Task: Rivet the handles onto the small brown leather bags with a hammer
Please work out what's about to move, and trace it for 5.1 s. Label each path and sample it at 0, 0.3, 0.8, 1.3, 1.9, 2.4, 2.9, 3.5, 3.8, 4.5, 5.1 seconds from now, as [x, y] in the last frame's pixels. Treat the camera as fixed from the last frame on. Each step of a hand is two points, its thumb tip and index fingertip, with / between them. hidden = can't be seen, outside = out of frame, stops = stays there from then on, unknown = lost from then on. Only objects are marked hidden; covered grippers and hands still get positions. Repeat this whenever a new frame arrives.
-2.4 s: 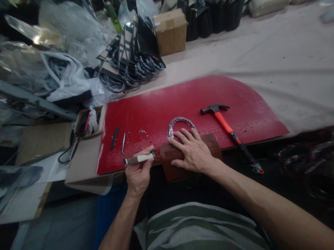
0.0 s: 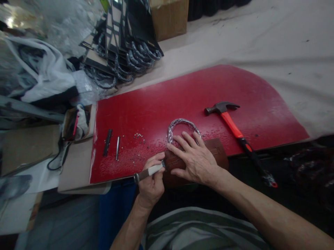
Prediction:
claw hammer with orange and black handle: [236, 132] [236, 132] [236, 132] [239, 133] [249, 148] [244, 151] [330, 192] [225, 175] [235, 124] stops
small brown leather bag with wrapped handle: [194, 161] [194, 161] [194, 161] [194, 161] [194, 161] [194, 161] [194, 161] [194, 161] [194, 161] [188, 166] [187, 164]
silver two-prong punch: [151, 171] [154, 169] [158, 165] [162, 161] [154, 168] [159, 164] [163, 161] [163, 160] [161, 161] [144, 166] [185, 149]
left hand: [160, 167]/[162, 163] [162, 166]/[165, 163] [164, 166]/[167, 163] [165, 166]/[169, 158] [163, 169]/[164, 164] [164, 166]/[167, 162] [165, 166]/[170, 158] [166, 164]/[170, 157] [165, 166]/[168, 159] [158, 166]/[159, 160] [196, 155]/[198, 150]
right hand: [172, 171]/[167, 145] [172, 171]/[167, 145] [205, 153]/[200, 137] [238, 144]/[240, 143] [255, 165]/[258, 179] [246, 168]/[248, 181] unknown

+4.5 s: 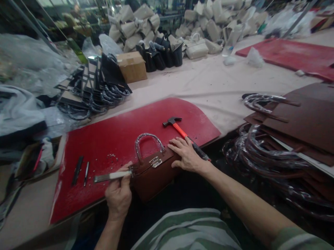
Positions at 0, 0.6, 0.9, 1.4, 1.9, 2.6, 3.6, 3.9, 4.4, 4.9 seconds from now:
claw hammer with orange and black handle: [183, 134] [183, 134] [183, 134] [183, 134] [183, 134] [183, 134] [182, 135] [201, 125] [255, 141] [214, 153]
silver two-prong punch: [115, 176] [149, 154] [149, 154] [158, 157] [160, 158] [159, 160] [166, 152] [168, 151] stops
left hand: [128, 172]/[129, 168] [156, 157]/[158, 154] [158, 156]/[159, 152] [165, 158]/[166, 153] [166, 158]/[167, 153] [165, 159]/[168, 154] [169, 156]/[171, 154] stops
right hand: [170, 166]/[167, 146] [168, 168]/[166, 147] [169, 166]/[168, 147] [169, 166]/[167, 147] [169, 165]/[167, 147] [169, 165]/[168, 147] [186, 144]/[185, 142] [200, 130]/[201, 142] [235, 153]/[235, 164] [217, 159]/[225, 168]

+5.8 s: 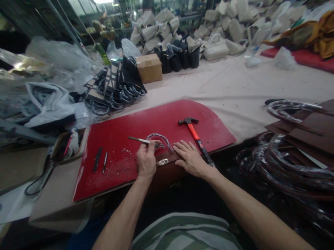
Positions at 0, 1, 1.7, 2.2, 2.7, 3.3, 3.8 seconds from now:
right hand: [177, 161]/[172, 147] [174, 158]/[171, 147] [175, 149]/[175, 150] [175, 144]/[171, 142] [169, 150]/[167, 139] [163, 163]/[162, 152] [164, 168]/[161, 152]

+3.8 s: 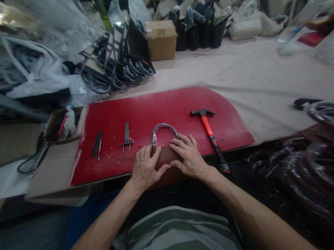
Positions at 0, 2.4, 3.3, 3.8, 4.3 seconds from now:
flat black metal punch: [96, 144] [96, 144] [100, 141] [112, 139] [156, 150]
thin silver rod punch: [100, 149] [92, 149] [122, 137] stops
left hand: [166, 164]/[159, 147] [95, 145]/[95, 145] [103, 143]/[98, 148] [116, 142]/[113, 138] [160, 153]/[160, 149]

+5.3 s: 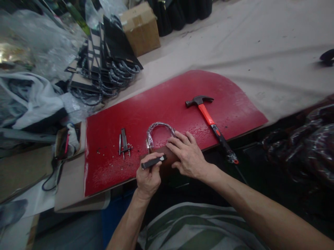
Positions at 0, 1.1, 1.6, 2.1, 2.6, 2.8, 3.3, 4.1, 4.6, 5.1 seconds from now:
claw hammer with orange and black handle: [210, 122] [210, 122] [210, 122] [210, 122] [210, 122] [210, 122] [210, 122] [228, 128] [206, 166] [203, 122]
flat black metal punch: [153, 162] [152, 160] [153, 161] [155, 160] [158, 160] [158, 158] [160, 156] [162, 151] [164, 150] [161, 156]
left hand: [158, 161]/[158, 157] [159, 160]/[155, 155] [160, 161]/[156, 155] [162, 158]/[161, 154] [164, 159]/[163, 155] stops
right hand: [173, 163]/[167, 145] [173, 163]/[166, 145] [173, 163]/[166, 144] [173, 163]/[167, 145] [173, 163]/[167, 145] [173, 163]/[167, 145] [185, 147]/[182, 133] [214, 151]/[224, 161] [216, 182]/[225, 189] [198, 137]/[197, 128]

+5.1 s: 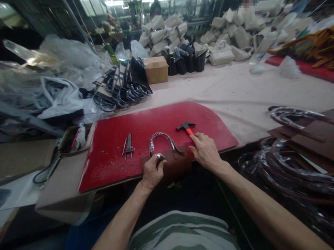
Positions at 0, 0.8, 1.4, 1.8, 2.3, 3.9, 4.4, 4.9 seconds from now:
claw hammer with orange and black handle: [194, 138] [196, 141] [196, 141] [196, 141] [196, 141] [204, 148] [197, 144] [192, 140]
right hand: [189, 147]/[189, 140] [169, 165]/[168, 151] [168, 165]/[167, 150] [168, 165]/[167, 151] [169, 165]/[168, 151] [209, 155]/[215, 164] [198, 147]/[202, 155] [169, 164]/[166, 151]

